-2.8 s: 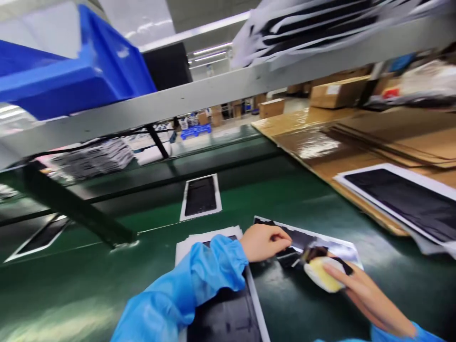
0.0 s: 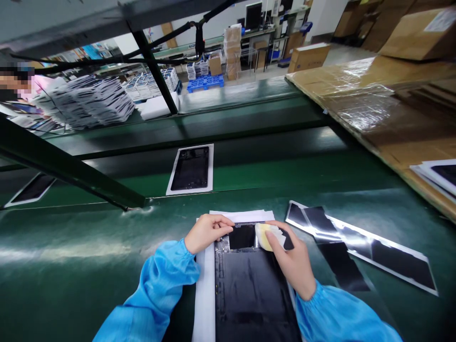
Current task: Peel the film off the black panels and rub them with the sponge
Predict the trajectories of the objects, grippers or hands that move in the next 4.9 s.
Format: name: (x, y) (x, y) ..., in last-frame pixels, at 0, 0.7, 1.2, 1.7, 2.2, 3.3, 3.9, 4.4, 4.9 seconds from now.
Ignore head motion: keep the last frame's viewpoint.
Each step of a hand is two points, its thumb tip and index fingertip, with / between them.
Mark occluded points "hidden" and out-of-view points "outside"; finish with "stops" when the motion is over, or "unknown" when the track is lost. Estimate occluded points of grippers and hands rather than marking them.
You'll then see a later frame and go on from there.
yellow and white sponge: (271, 237) (271, 238) (271, 238) (270, 237) (270, 238) (270, 240) (270, 239) (268, 238) (250, 236)
left hand: (232, 229)/(234, 227) (232, 229)/(234, 227) (231, 229)/(234, 227) (233, 229)/(234, 227) (231, 229)/(234, 227) (230, 231)/(234, 226) (230, 233)/(231, 226) (226, 242)/(235, 235) (226, 255)/(237, 242)
right hand: (270, 231)/(267, 225) (269, 231)/(266, 225) (269, 231)/(265, 225) (268, 230)/(266, 226) (268, 231)/(265, 226) (269, 234)/(266, 229) (269, 235)/(265, 228) (268, 234)/(264, 228) (255, 233)/(248, 224)

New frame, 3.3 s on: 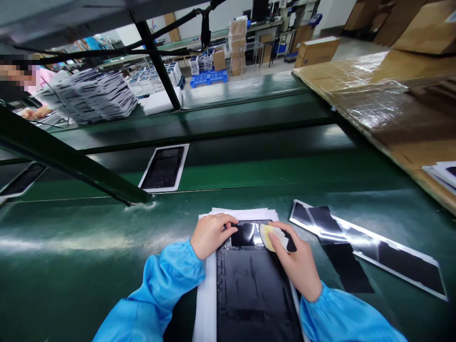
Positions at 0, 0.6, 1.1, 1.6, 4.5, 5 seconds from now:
yellow and white sponge: (274, 238) (273, 238) (272, 237) (253, 234) hidden hidden
black panel on white sheet: (254, 287) (254, 287) (254, 287) (254, 287) hidden (267, 229)
black film piece: (246, 235) (246, 235) (246, 238) (246, 238) hidden (273, 221)
left hand: (232, 229)/(236, 224) (232, 230)/(233, 223) (229, 240)/(237, 232) (228, 252)/(239, 240) unknown
right hand: (273, 233)/(269, 228) (273, 233)/(269, 227) (272, 233)/(267, 226) (259, 231)/(252, 222) unknown

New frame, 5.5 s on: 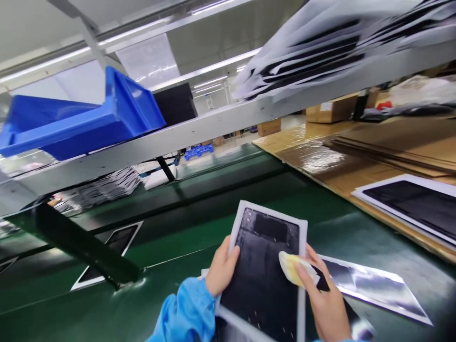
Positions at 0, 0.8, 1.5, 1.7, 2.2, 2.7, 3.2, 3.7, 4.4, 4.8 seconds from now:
yellow and white sponge: hidden (277, 295) outside outside outside outside (275, 320) (263, 320) (275, 291) (264, 289)
black panel on white sheet: (264, 271) (260, 198) (250, 202) stops
black film piece: (337, 306) (337, 306) (344, 313) (344, 315) (308, 272) (270, 310) (242, 296) (241, 298) (236, 289) (238, 295)
black film piece: (304, 262) (304, 262) (302, 260) (301, 257) (294, 261) (288, 265) stops
clear backing strip: (337, 306) (337, 306) (342, 313) (343, 315) (328, 302) (314, 291) (314, 291) hidden hidden hidden
left hand: (239, 244)/(242, 236) (274, 211)/(270, 203) (333, 331)/(333, 288) (338, 338)/(336, 289) (312, 281)/(316, 271) (269, 303)/(273, 301) (219, 294)/(232, 282) (232, 299)/(234, 299) (220, 282)/(222, 281) (224, 289)/(229, 285)

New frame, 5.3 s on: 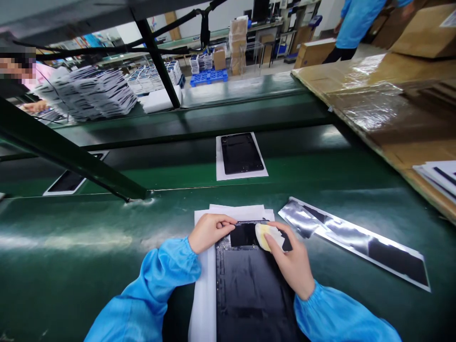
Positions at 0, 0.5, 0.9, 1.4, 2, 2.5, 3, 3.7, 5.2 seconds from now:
yellow and white sponge: (269, 237) (269, 237) (269, 237) (269, 237) (268, 237) (266, 238) (266, 238) (266, 238) (260, 236)
left hand: (232, 227)/(236, 224) (232, 227)/(237, 224) (233, 227)/(236, 224) (233, 227)/(236, 224) (232, 226)/(236, 223) (233, 230)/(237, 224) (232, 231)/(237, 225) (234, 232)/(237, 223) (232, 258)/(239, 242)

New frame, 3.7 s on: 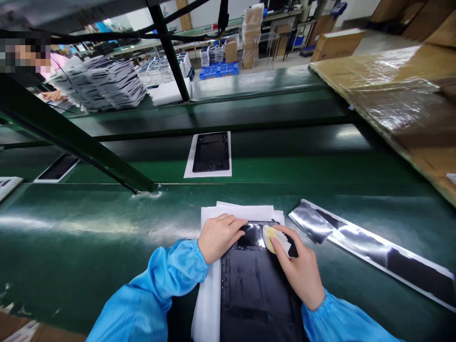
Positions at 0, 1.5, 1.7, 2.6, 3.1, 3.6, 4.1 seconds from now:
yellow and white sponge: (276, 240) (269, 238) (276, 240) (301, 234) (306, 233) (302, 237) (298, 251)
black panel on white sheet: (259, 287) (259, 287) (259, 287) (258, 281) (252, 277) (249, 275) (250, 282)
black film piece: (251, 236) (251, 235) (251, 235) (256, 237) (246, 226) (245, 226) (246, 230)
left hand: (241, 231)/(245, 223) (238, 257)/(246, 241) (237, 255)/(246, 241) (252, 220)/(247, 224) (240, 211)/(241, 215) (244, 210)/(242, 214) (246, 211)/(245, 216)
right hand: (275, 238)/(273, 229) (274, 235)/(268, 226) (277, 238)/(272, 228) (300, 228)/(295, 221) (307, 228)/(299, 226) (303, 230)/(295, 229) (303, 242)/(285, 221)

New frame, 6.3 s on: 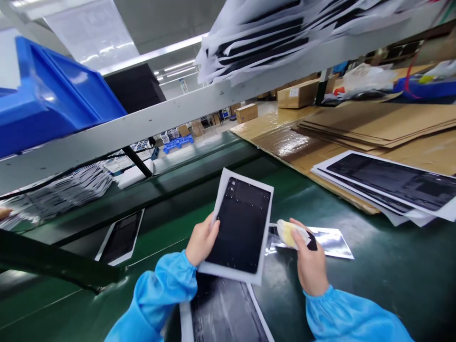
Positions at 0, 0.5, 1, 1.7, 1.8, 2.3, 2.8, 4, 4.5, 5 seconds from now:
yellow and white sponge: (293, 235) (257, 248) (257, 251) (277, 266) (279, 275) (268, 291) (289, 303) (251, 274) (252, 279) (231, 263)
black panel on white sheet: (239, 226) (249, 155) (261, 177) stops
black film piece: hidden hidden hidden (264, 237) (263, 239) (263, 251) (251, 241) (214, 261) (209, 267) (206, 268)
clear backing strip: hidden hidden hidden (273, 248) (279, 247) (275, 257) (291, 266) hidden hidden hidden
left hand: (219, 221)/(223, 212) (236, 159)/(240, 160) (260, 169)/(257, 170) (260, 242)/(261, 224) (257, 257)/(258, 230) (271, 270)/(266, 237) (253, 244)/(258, 237) (204, 260)/(209, 260) (199, 265)/(205, 260) (200, 268)/(206, 264)
right hand: (290, 228)/(288, 221) (257, 240)/(251, 242) (254, 248)/(248, 249) (272, 260)/(266, 259) (274, 267)/(270, 267) (261, 282)/(258, 282) (283, 292)/(279, 292) (246, 268)/(243, 267) (246, 270)/(247, 268) (227, 257)/(229, 251)

